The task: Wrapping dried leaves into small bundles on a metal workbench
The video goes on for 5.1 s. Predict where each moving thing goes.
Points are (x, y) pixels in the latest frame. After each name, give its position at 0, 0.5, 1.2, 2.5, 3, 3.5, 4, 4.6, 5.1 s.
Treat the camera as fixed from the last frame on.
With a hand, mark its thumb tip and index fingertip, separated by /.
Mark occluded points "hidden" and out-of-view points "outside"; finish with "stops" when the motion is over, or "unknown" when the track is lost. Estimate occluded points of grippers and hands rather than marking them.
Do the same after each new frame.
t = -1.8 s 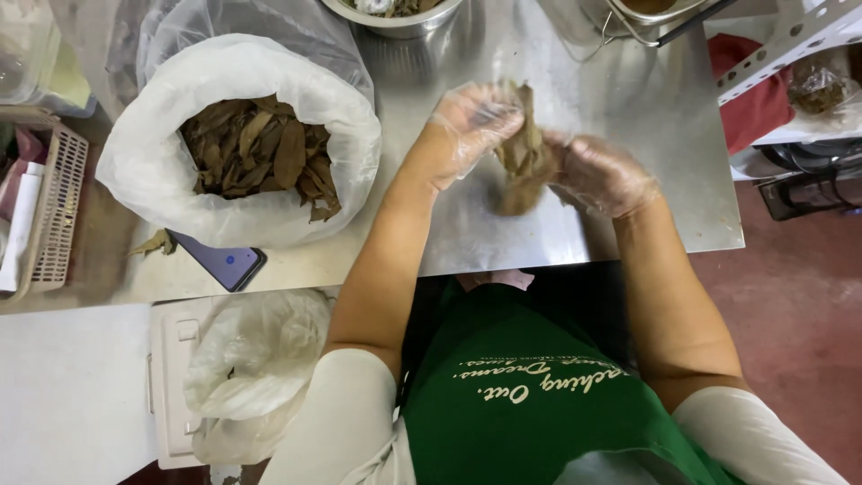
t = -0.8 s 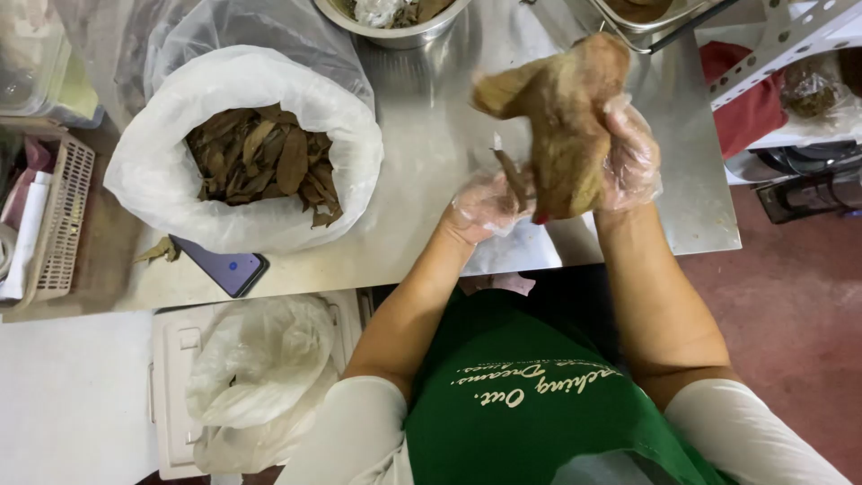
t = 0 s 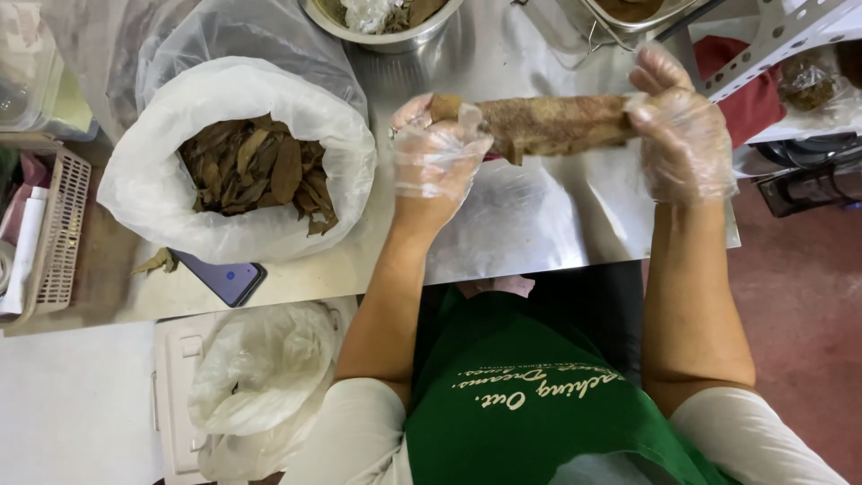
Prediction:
brown wiping cloth: (550, 125) (550, 115) (584, 136) (553, 140) (518, 179) (525, 158) (516, 163) (530, 193) (515, 185)
narrow dried brown leaf: hidden hidden (493, 143) (502, 151) hidden hidden hidden (512, 153) (512, 159)
left hand: (480, 139)/(469, 112) (514, 124)/(504, 117) (494, 132)/(482, 129) (510, 137)/(508, 136) (522, 151)/(512, 144) (518, 149)/(506, 143) (518, 152)/(511, 142) (511, 140)/(498, 143) (518, 159)/(515, 153)
right hand: (629, 110)/(633, 73) (574, 107)/(600, 90) (601, 114)/(592, 118) (537, 126)/(550, 112) (502, 173)/(511, 141) (507, 174)/(530, 125) (505, 141)/(512, 110) (514, 177)/(513, 164) (513, 171)/(510, 155)

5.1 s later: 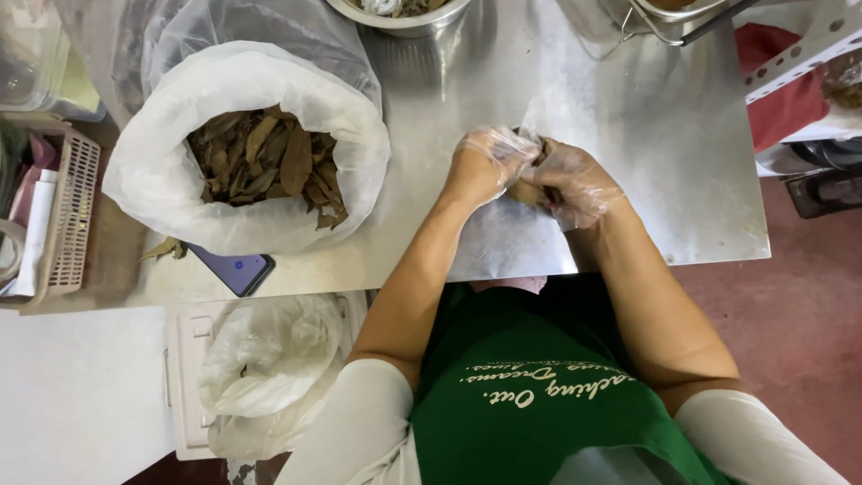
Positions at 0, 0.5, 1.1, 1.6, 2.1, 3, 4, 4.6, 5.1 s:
brown wiping cloth: (533, 186) (553, 201) (579, 164) (524, 195) (542, 209) (586, 186) (588, 187) (540, 190) (517, 177)
narrow dried brown leaf: (531, 156) (530, 162) (521, 168) (523, 165) (524, 162) outside outside hidden hidden
left hand: (538, 157)/(535, 151) (523, 147)/(514, 148) (503, 147)/(501, 138) (529, 160)/(523, 150) (523, 144)/(515, 141) (612, 2)/outside (269, 157)/(269, 161) (514, 196)/(504, 180) (496, 165)/(489, 150)
right hand: (533, 171)/(530, 154) (536, 171)/(546, 172) (569, 135)/(585, 119) (501, 172)/(511, 166) (514, 180)/(522, 180) (597, 158)/(565, 160) (603, 163)/(592, 152) (547, 185)/(537, 179) (523, 179)/(502, 185)

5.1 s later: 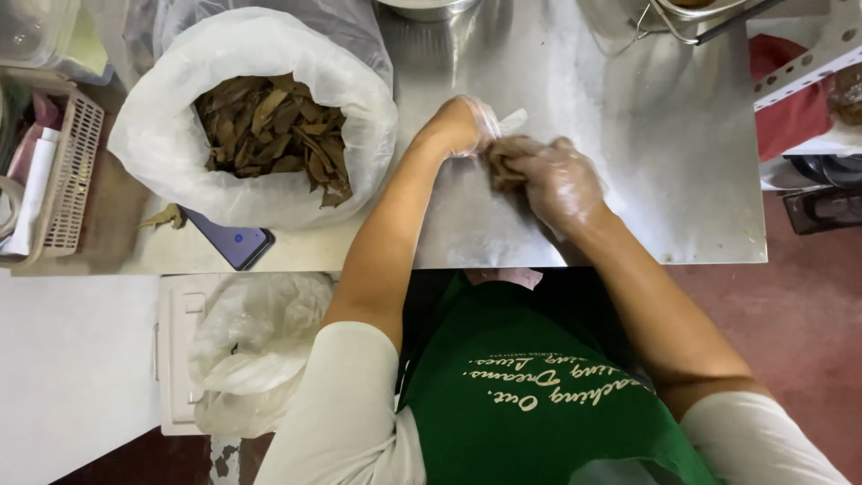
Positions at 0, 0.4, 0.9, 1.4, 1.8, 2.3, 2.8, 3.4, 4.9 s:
brown wiping cloth: (515, 163) (531, 189) (520, 173) (641, 148) (544, 161) (527, 168) (541, 159) (532, 161) (591, 198)
pointed dried brown leaf: (503, 172) (505, 164) (501, 156) (514, 139) (527, 140) (540, 141) hidden hidden (544, 139)
left hand: (495, 152)/(489, 138) (500, 157)/(490, 142) (503, 153)/(494, 135) (492, 158)/(492, 157) (506, 125)/(513, 127) (523, 135)/(520, 126) (517, 135)/(508, 118) (524, 127)/(507, 110) (517, 97)/(504, 106)
right hand: (521, 165)/(500, 171) (531, 203)/(516, 204) (528, 184)/(509, 190) (644, 154)/(644, 138) (534, 147)/(524, 171) (542, 183)/(514, 178) (562, 160)/(538, 157) (540, 156)/(537, 163) (586, 215)/(570, 188)

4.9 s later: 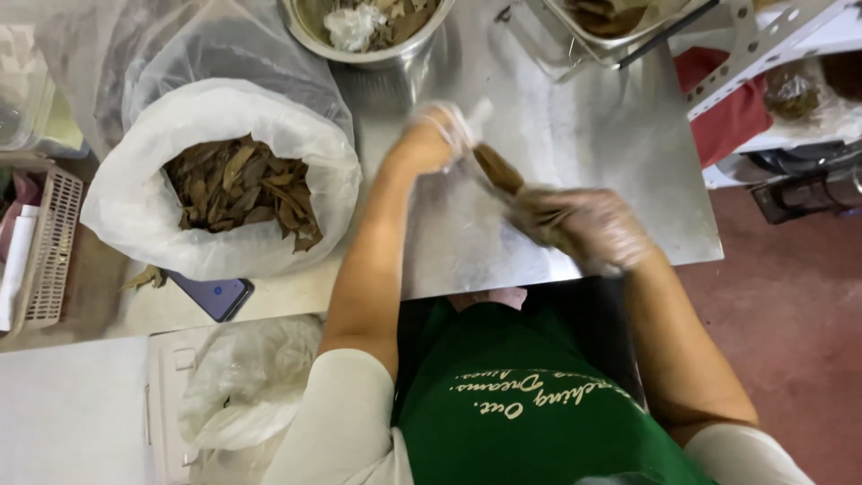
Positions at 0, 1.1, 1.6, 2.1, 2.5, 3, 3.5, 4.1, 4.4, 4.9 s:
brown wiping cloth: (548, 218) (547, 184) (548, 182) (542, 183) (541, 186) (534, 188) (545, 172) (482, 190) stops
pointed dried brown leaf: (498, 168) (574, 6) (574, 6) (574, 6) (574, 6) hidden hidden hidden hidden hidden
oval dried brown leaf: hidden hidden hidden hidden hidden (362, 203) (481, 184) hidden hidden hidden
left hand: (468, 133)/(459, 142) (271, 206)/(278, 179) (268, 153)/(247, 130) (257, 159)/(247, 168) (223, 181)/(227, 178) (375, 201)/(360, 190) (474, 177)/(472, 172) (463, 165)/(451, 161) (462, 173)/(443, 164) (457, 177)/(444, 171)
right hand: (546, 235)/(527, 211) (556, 191)/(544, 164) (555, 190)/(544, 160) (551, 191)/(541, 164) (549, 194)/(537, 169) (541, 191)/(533, 174) (530, 180)/(539, 160) (496, 200)/(471, 188) (485, 211)/(460, 201) (486, 193)/(465, 191)

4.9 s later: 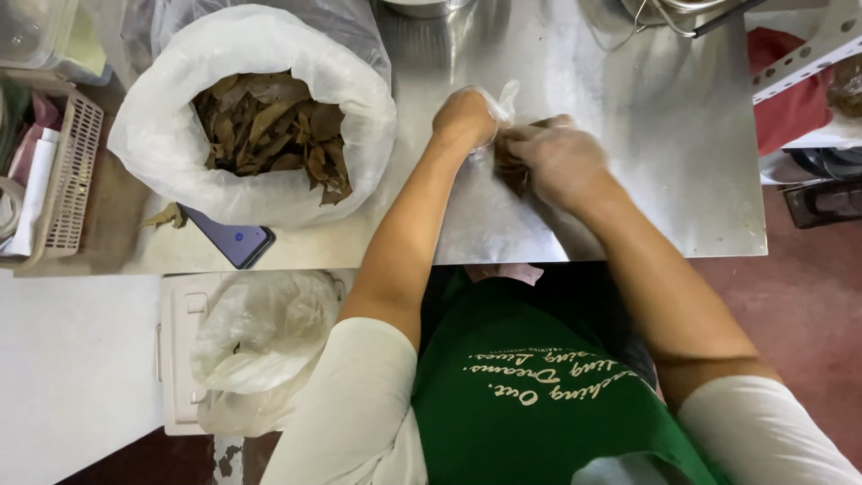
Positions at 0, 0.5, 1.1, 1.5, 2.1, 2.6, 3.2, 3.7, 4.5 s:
brown wiping cloth: (523, 152) (524, 174) (523, 171) (521, 192) (522, 192) (532, 184) (607, 146) (609, 146) (504, 182)
oval dried brown leaf: hidden (504, 154) (501, 153) (506, 152) (504, 152) (509, 155) (501, 144) (518, 157) (485, 150)
left hand: (504, 135)/(488, 128) (498, 134)/(489, 133) (503, 131)/(487, 127) (501, 125)/(484, 119) (507, 127)/(488, 117) (490, 170)/(489, 156) (515, 184)/(509, 191) (497, 175)/(497, 172) (465, 131)/(452, 132)
right hand: (531, 156)/(507, 153) (534, 180)/(514, 187) (528, 174)/(511, 181) (524, 205)/(499, 190) (525, 206)/(498, 184) (536, 194)/(509, 176) (614, 172)/(599, 132) (616, 165)/(600, 128) (491, 192)/(489, 186)

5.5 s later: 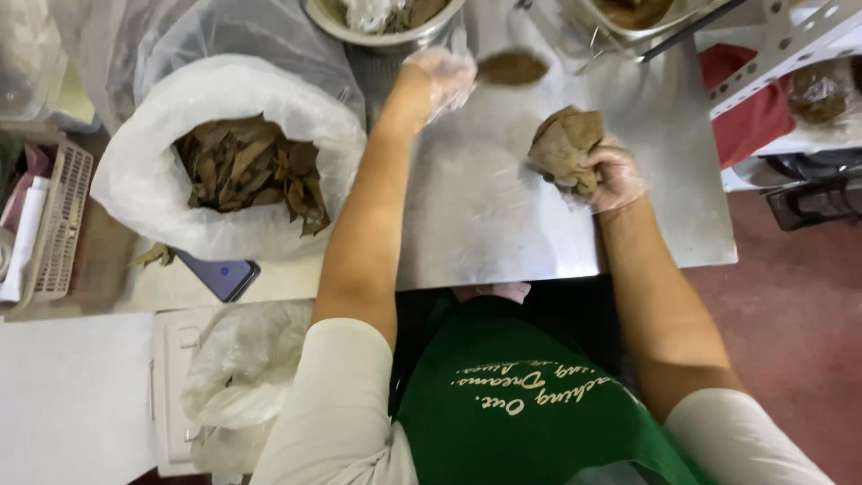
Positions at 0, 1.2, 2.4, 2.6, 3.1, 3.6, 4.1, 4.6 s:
brown wiping cloth: (564, 150) (570, 151) (561, 152) (541, 167) (493, 169) (494, 188) (490, 179) (577, 158)
oval dried brown leaf: (512, 67) (607, 5) (607, 5) hidden hidden hidden hidden hidden
dried olive-brown leaf: hidden hidden (449, 177) (494, 182) (490, 174) (485, 166) (490, 164) (494, 163)
left hand: (479, 79)/(471, 70) (236, 181)/(242, 177) (451, 180)/(442, 172) (489, 165)/(489, 161) (478, 152)/(478, 143) (490, 144)/(475, 155) (472, 155)/(480, 146) (479, 149)/(488, 139)
right hand: (578, 163)/(564, 136) (581, 155)/(567, 131) (559, 171)/(561, 130) (530, 178)/(535, 141) (504, 187)/(472, 157) (504, 205)/(485, 184) (485, 186)/(474, 174) (569, 147)/(559, 145)

